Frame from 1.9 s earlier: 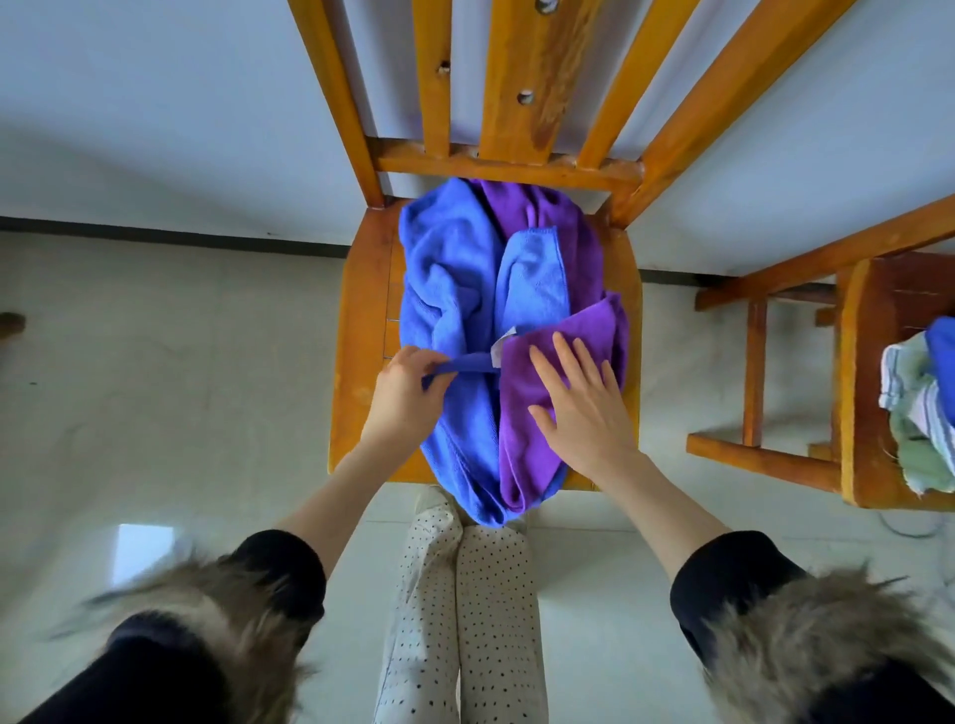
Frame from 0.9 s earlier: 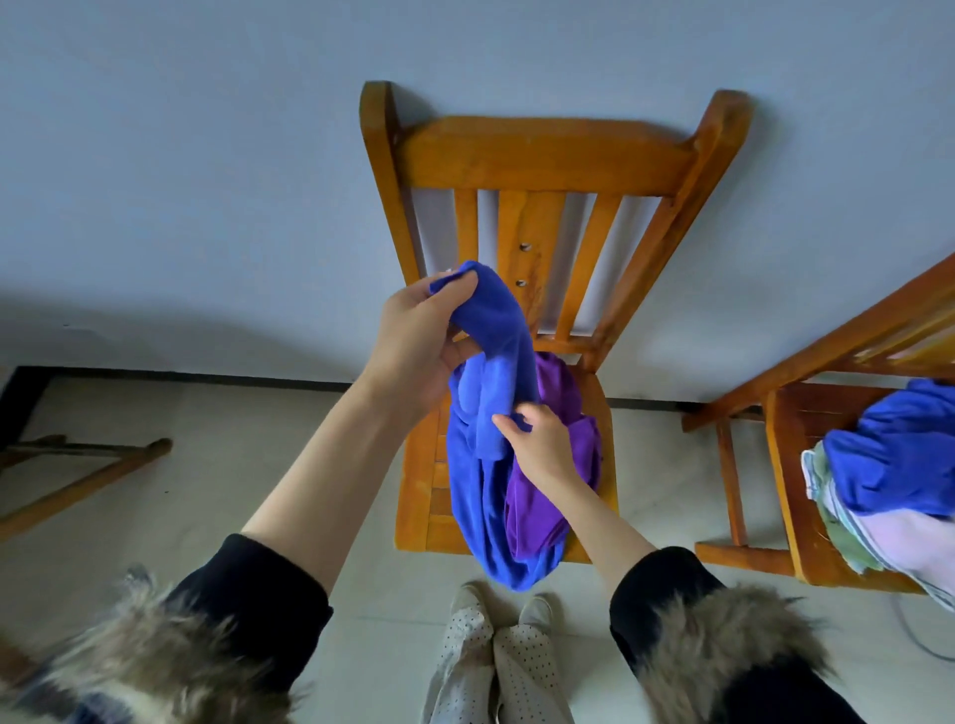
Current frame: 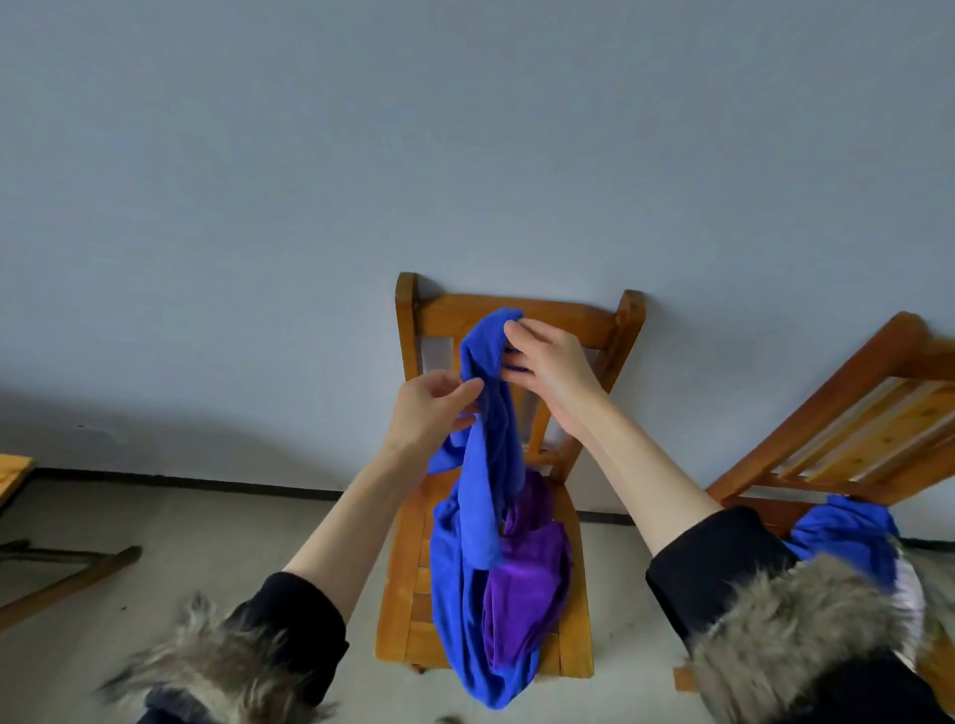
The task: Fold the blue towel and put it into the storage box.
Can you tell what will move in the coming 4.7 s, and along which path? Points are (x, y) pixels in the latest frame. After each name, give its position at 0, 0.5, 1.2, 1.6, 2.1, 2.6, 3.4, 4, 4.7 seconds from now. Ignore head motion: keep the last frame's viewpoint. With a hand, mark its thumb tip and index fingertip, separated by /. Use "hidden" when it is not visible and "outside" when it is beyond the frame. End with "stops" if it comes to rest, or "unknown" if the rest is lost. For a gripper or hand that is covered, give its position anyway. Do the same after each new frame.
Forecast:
blue towel with white tag: (486, 440) (461, 470) (342, 718) outside hidden outside outside outside outside
left hand: (477, 382)/(476, 398) (443, 300)/(450, 320) (133, 584)/(134, 578) outside unknown
right hand: (505, 330)/(491, 337) (492, 379)/(486, 392) (51, 500)/(86, 510) unknown

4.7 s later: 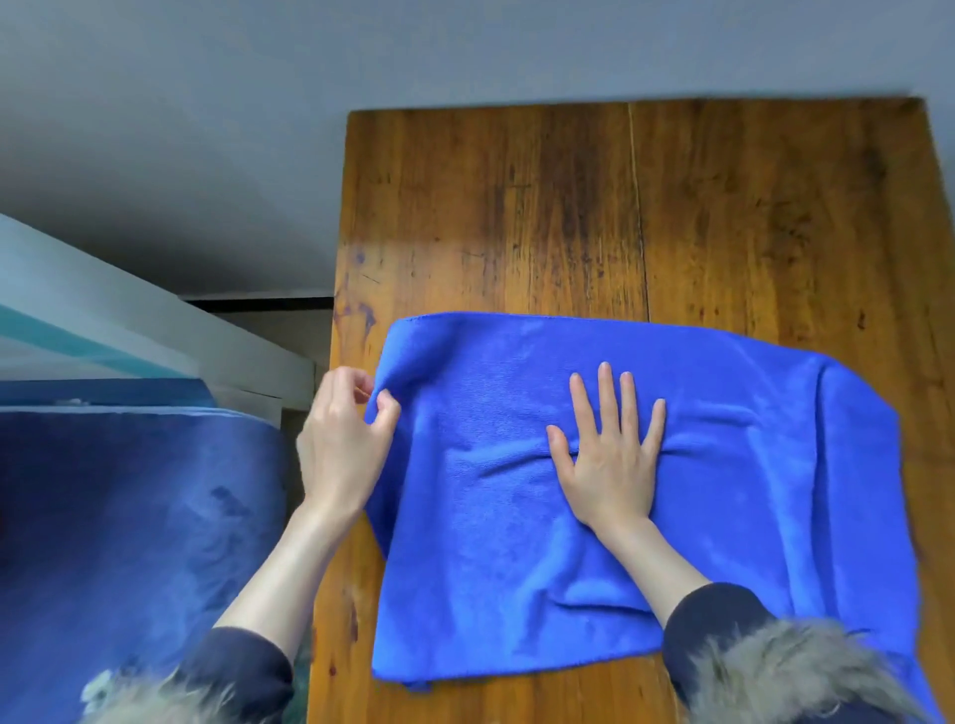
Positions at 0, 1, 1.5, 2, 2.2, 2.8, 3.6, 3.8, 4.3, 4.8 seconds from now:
blue towel with white tag: (634, 493) (630, 481) (619, 477) (618, 480) (618, 480) (618, 484) (579, 471) (583, 459) (576, 459) (625, 474)
left hand: (378, 391)/(370, 391) (320, 287)/(326, 269) (357, 437)/(345, 440) (319, 467)/(314, 473) (311, 475)/(297, 469) (316, 541)/(321, 548) (473, 413)/(469, 361) (466, 390)/(464, 342) (635, 459)/(637, 413) (696, 493)/(691, 440)
right hand: (557, 427)/(579, 381) (554, 425)/(579, 378) (554, 422)/(578, 375) (554, 426)/(578, 378) (551, 427)/(578, 377) (518, 466)/(539, 408) (561, 395)/(592, 337) (558, 381)/(586, 321) (794, 475)/(825, 449) (933, 493)/(937, 499)

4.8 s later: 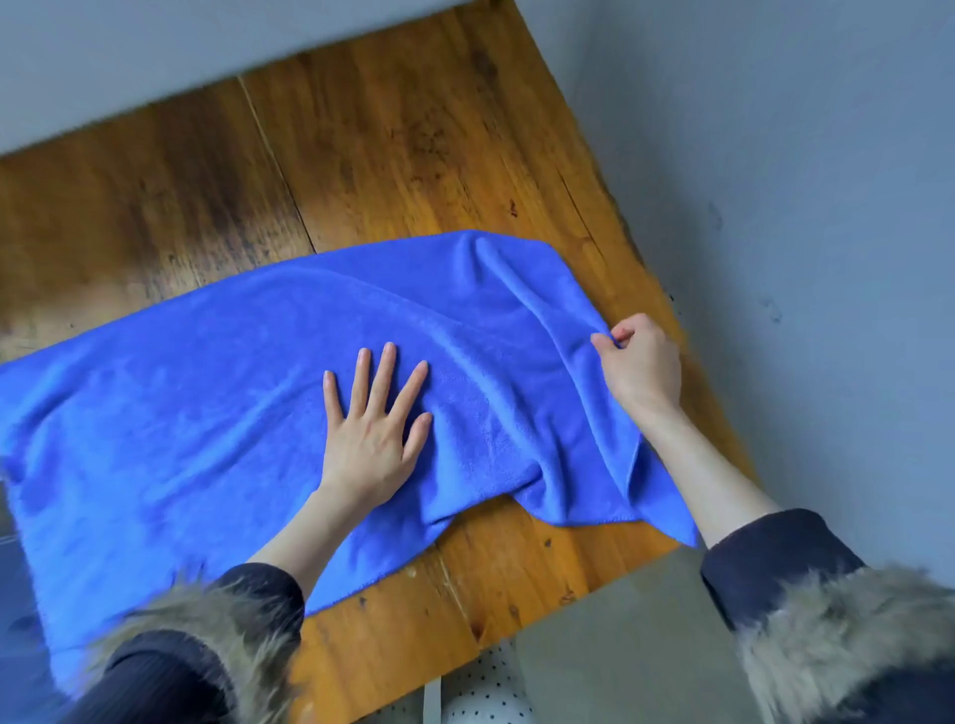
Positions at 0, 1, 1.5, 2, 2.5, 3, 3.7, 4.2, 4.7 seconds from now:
blue towel with white tag: (351, 425) (395, 390) (400, 398) (396, 403) (396, 399) (400, 384) (408, 415) (435, 421) (449, 405)
left hand: (423, 415)/(417, 369) (470, 377)/(468, 335) (492, 423)/(495, 377) (514, 445)/(516, 400) (544, 350)/(546, 311) (521, 308)/(543, 285) (525, 276)/(562, 269) (537, 229)/(534, 218) (528, 74)/(545, 70)
right hand: (603, 331)/(611, 334) (691, 304)/(697, 294) (570, 465)/(612, 403) (624, 430)/(652, 378) (672, 289)/(695, 280) (623, 277)/(606, 256) (677, 362)/(680, 347) (759, 327)/(767, 352) (875, 209)/(876, 238)

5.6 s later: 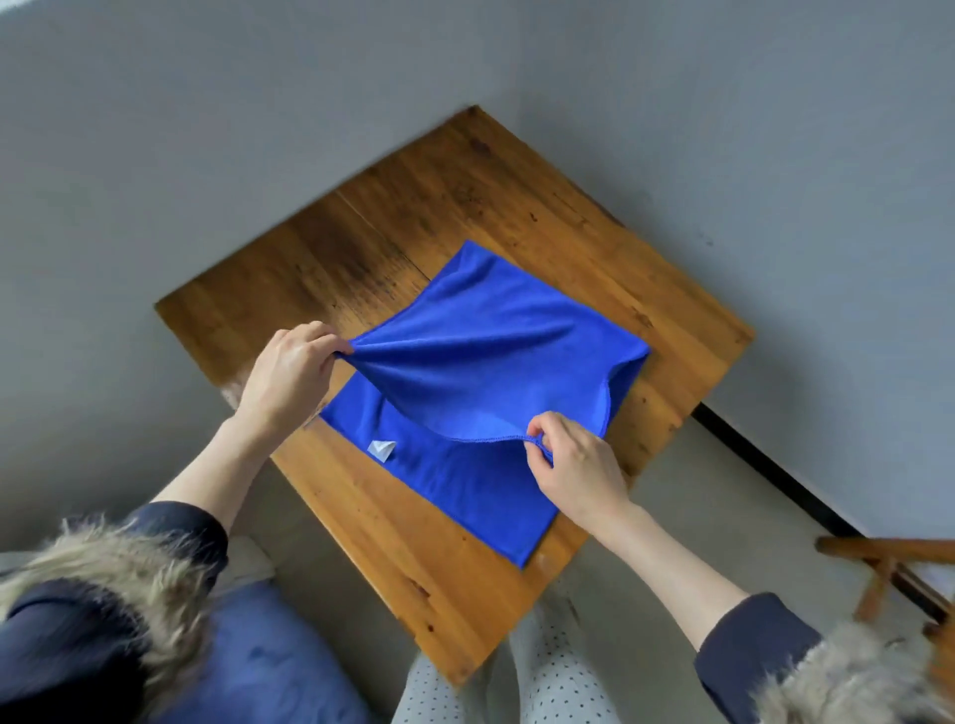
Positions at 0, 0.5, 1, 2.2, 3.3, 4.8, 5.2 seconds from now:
blue towel with white tag: (492, 373) (458, 401) (466, 408) (502, 355) (437, 350) (454, 335) (449, 325)
left hand: (324, 353)/(344, 354) (293, 413)/(311, 408) (289, 464)/(317, 448) (282, 278)/(300, 279) (19, 128)/(88, 113) (87, 233)/(89, 213) (61, 231)/(61, 184)
right hand: (531, 444)/(535, 438) (512, 515)/(522, 523) (462, 592)/(479, 563) (687, 321)/(689, 316) (681, 188)/(693, 181) (713, 157)/(713, 150) (719, 133)/(728, 110)

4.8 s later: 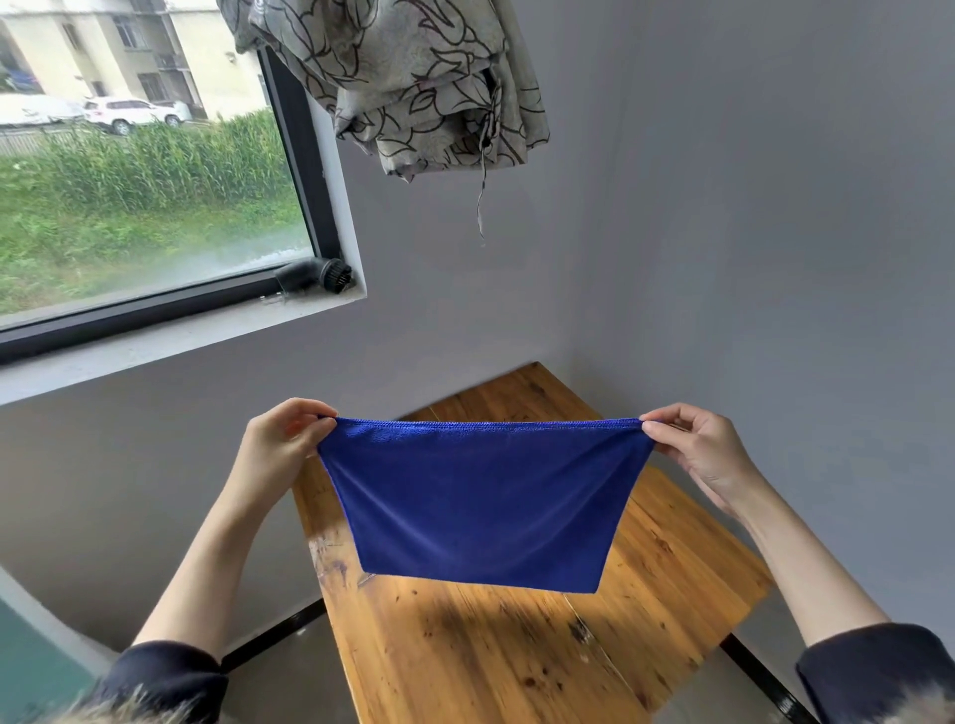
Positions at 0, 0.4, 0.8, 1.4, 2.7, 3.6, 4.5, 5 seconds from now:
blue towel with white tag: (485, 503) (483, 496) (481, 515) (468, 441) (497, 638) (494, 635) (496, 619) (496, 619)
left hand: (328, 425)/(338, 418) (321, 424)/(331, 406) (317, 451)/(329, 444) (324, 383)/(331, 375) (369, 608)/(381, 603) (476, 617)/(473, 588) (435, 650)/(429, 619) (390, 669)/(352, 646)
right hand: (643, 426)/(639, 423) (642, 415)/(641, 405) (626, 416)/(615, 407) (605, 348)/(592, 342) (610, 576)/(601, 564) (508, 621)/(508, 587) (555, 628)/(560, 592) (441, 688)/(437, 649)

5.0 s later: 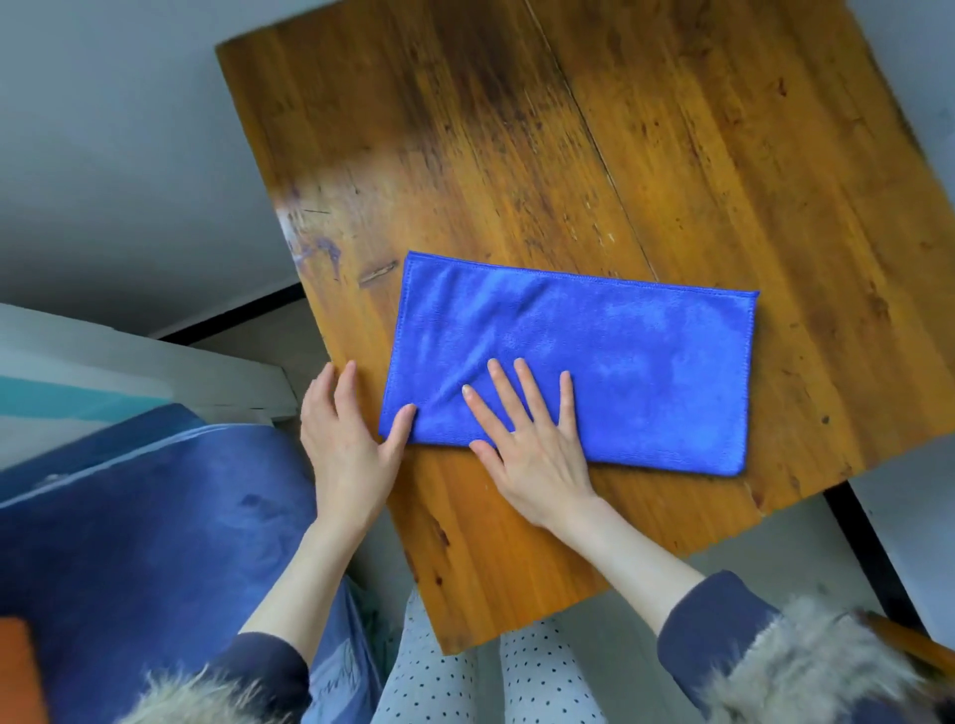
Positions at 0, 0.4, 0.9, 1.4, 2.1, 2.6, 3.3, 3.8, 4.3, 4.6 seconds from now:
blue towel with white tag: (570, 370) (502, 321) (489, 317) (575, 325) (589, 330) (595, 331) (595, 330) (596, 335) (587, 340) (585, 369)
left hand: (407, 404)/(351, 366) (325, 349)/(323, 366) (328, 307)/(324, 326) (636, 394)/(614, 368) (644, 432)/(648, 418) (588, 334)/(600, 308) (578, 345)/(578, 293) (517, 328)/(525, 286) (537, 321)/(517, 302) (532, 352)/(511, 334)
right hand: (477, 440)/(475, 388) (402, 381)/(402, 328) (517, 401)/(516, 355) (716, 385)/(676, 385) (662, 313)/(655, 316) (695, 311)/(694, 295) (620, 354)/(634, 305) (669, 346)/(678, 341) (652, 337)/(657, 350) (649, 353)/(645, 363)

